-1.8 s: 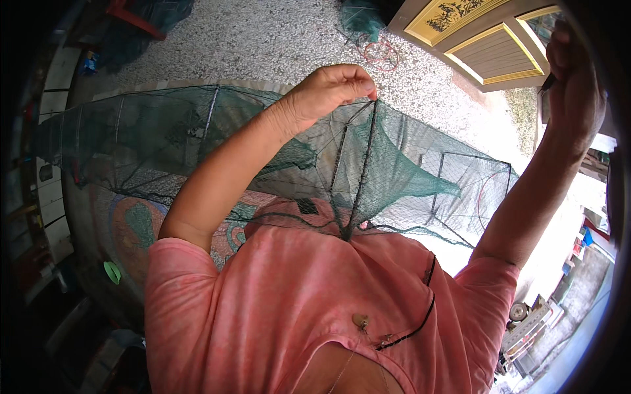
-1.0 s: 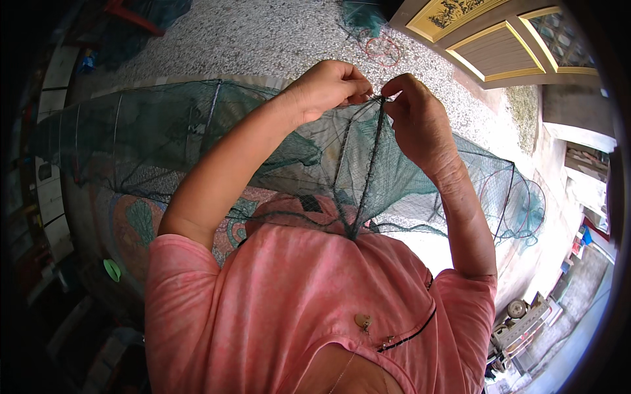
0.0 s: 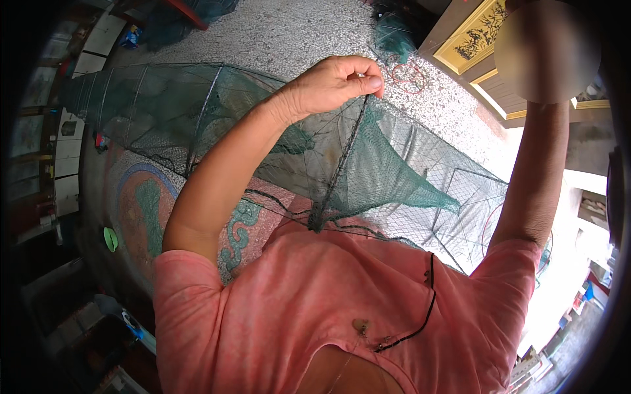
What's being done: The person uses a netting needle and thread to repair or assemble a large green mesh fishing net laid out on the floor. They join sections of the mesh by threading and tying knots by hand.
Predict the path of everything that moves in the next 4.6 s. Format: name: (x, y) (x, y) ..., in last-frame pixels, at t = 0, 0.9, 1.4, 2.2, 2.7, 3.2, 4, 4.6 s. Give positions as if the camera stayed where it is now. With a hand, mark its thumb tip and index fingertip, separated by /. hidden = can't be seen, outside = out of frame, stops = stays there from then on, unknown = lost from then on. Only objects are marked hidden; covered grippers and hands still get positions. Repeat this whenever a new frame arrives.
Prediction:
long green mesh fishing net trap: (320, 153) (208, 159) (252, 156) (311, 185) (305, 182) (299, 188) (308, 194) (308, 161)
netting needle with black thread: (416, 106) (479, 138) (442, 235) (364, 234) (356, 228) (298, 231) (465, 264) (373, 205)
left hand: (380, 85)/(384, 93) (384, 242)/(371, 235) (334, 229)/(334, 230) (309, 209)/(309, 212) (307, 216)/(307, 219) (292, 202)/(294, 202) (304, 215)/(305, 221) (327, 196)/(326, 193)
right hand: outside (466, 92)/(469, 103) (496, 208)/(489, 206) (359, 229)/(359, 228) (346, 227)/(347, 223) (296, 232)/(296, 231) (473, 258)/(472, 247) (359, 168)/(359, 153)

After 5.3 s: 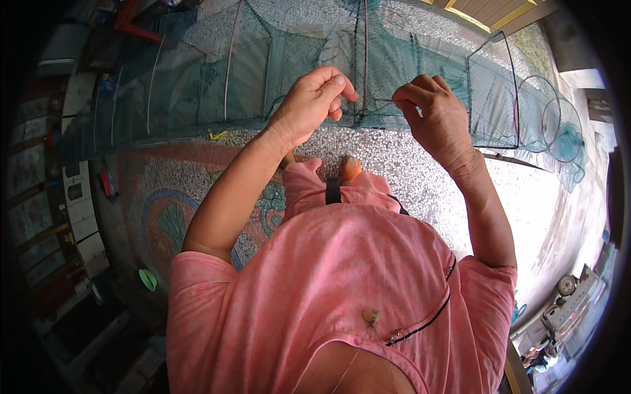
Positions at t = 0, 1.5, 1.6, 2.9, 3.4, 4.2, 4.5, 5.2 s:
long green mesh fishing net trap: (333, 67) (330, 80) (334, 76) (325, 72) (342, 70) (333, 71) (334, 72) (344, 65)
netting needle with black thread: (404, 102) (469, 50) (448, 65) (311, 38) (353, 55) (393, 76) (359, 77) (396, 69)
left hand: (345, 79)/(354, 92) (334, 62)/(342, 71) (334, 58)/(342, 67) (346, 67)/(345, 72) (345, 57)/(353, 64) (338, 61)/(342, 69) (326, 62)/(332, 67) (361, 61)/(369, 65)
right hand: (405, 102)/(402, 100) (470, 61)/(465, 48) (447, 69)/(443, 61) (300, 44)/(307, 35) (494, 19)/(490, 12) (381, 77)/(384, 65) (358, 75)/(360, 71) unknown

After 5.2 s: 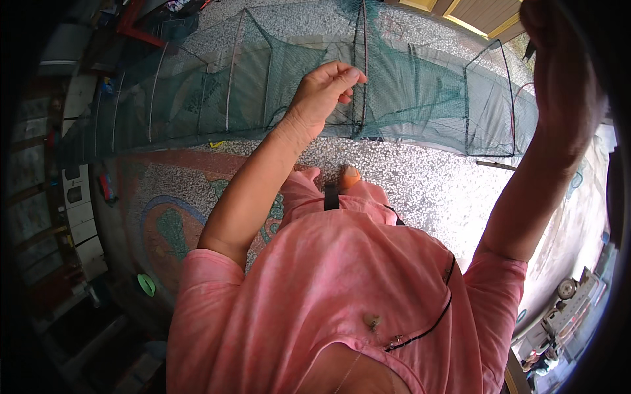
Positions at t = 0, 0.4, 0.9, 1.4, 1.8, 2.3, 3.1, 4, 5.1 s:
long green mesh fishing net trap: (335, 81) (333, 81) (328, 80) (321, 67) (312, 44) (326, 57) (323, 60) (323, 52) (324, 60)
netting needle with black thread: (387, 83) (408, 79) (393, 85) (306, 72) outside (397, 58) (340, 73) (460, 21) (383, 55)
left hand: (352, 76)/(360, 80) (335, 60)/(342, 67) (339, 73)/(344, 81) (329, 68)/(336, 70) (375, 96)/(379, 90) (327, 48)/(336, 57) (314, 63)/(323, 69) (331, 49)/(339, 57) (329, 48)/(334, 59)

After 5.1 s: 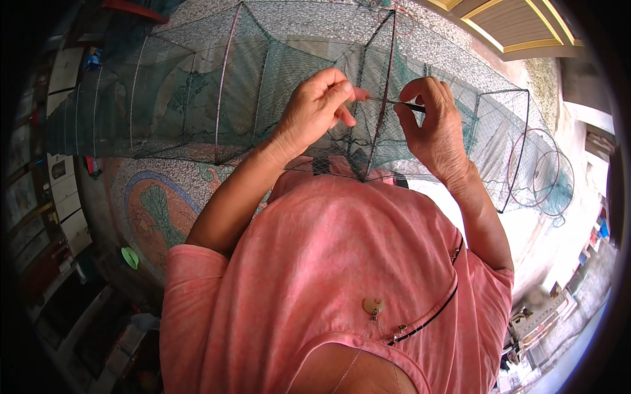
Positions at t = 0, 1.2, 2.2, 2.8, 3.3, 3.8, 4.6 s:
netting needle with black thread: (410, 105) hidden (415, 99) (411, 99) (340, 17) (389, 58) (420, 91)
left hand: (349, 83)/(352, 97) (358, 69)/(362, 76) (357, 75)/(356, 85) (341, 69)/(342, 79) (356, 71)/(355, 72) (362, 65)/(366, 72) (357, 68)/(355, 78)

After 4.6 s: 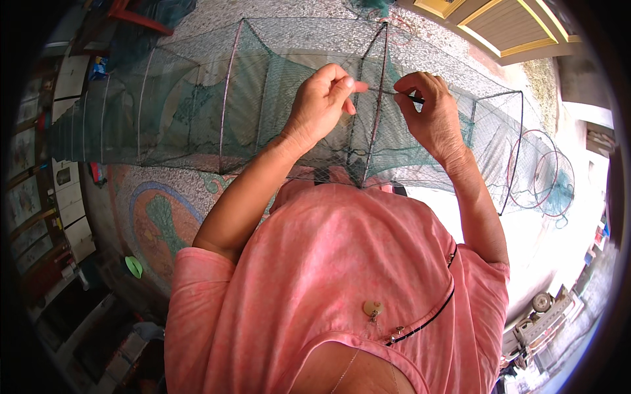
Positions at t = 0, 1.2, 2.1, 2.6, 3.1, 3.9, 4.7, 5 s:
netting needle with black thread: (412, 98) (564, 90) (412, 88) (312, 72) (361, 74) (411, 81) (401, 45) (530, 34)
left hand: (351, 79)/(350, 89) (375, 75)/(378, 84) (350, 67)/(353, 77) (349, 68)/(353, 67) (379, 73)/(381, 79) (358, 65)/(359, 75) (380, 86)/(380, 62) (395, 75)/(396, 80)

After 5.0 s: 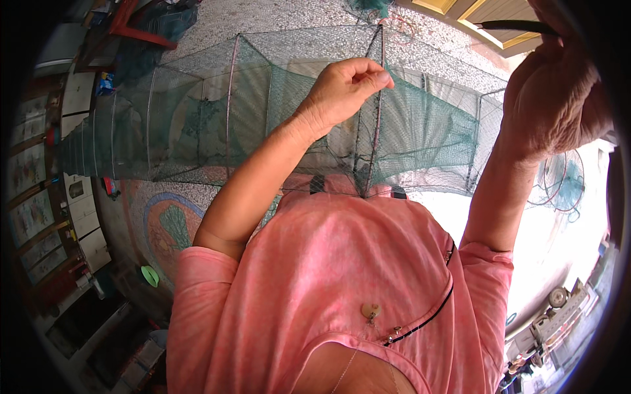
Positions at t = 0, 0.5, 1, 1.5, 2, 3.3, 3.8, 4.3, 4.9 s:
long green mesh fishing net trap: (337, 113) (334, 111) (335, 113) (334, 112) (334, 113) (331, 111) (326, 104) (339, 102) (335, 112)
netting needle with black thread: (518, 26) (416, 72) (401, 75) (328, 54) (488, 91) (381, 66) outside (409, 42) (410, 63)
left hand: (391, 80)/(393, 85) (346, 45)/(354, 53) (341, 55)/(346, 65) (359, 63)/(360, 59) (359, 62)/(363, 71) (332, 54)/(335, 61) (366, 65)/(361, 66) (359, 33)/(363, 43) (353, 40)/(354, 53)

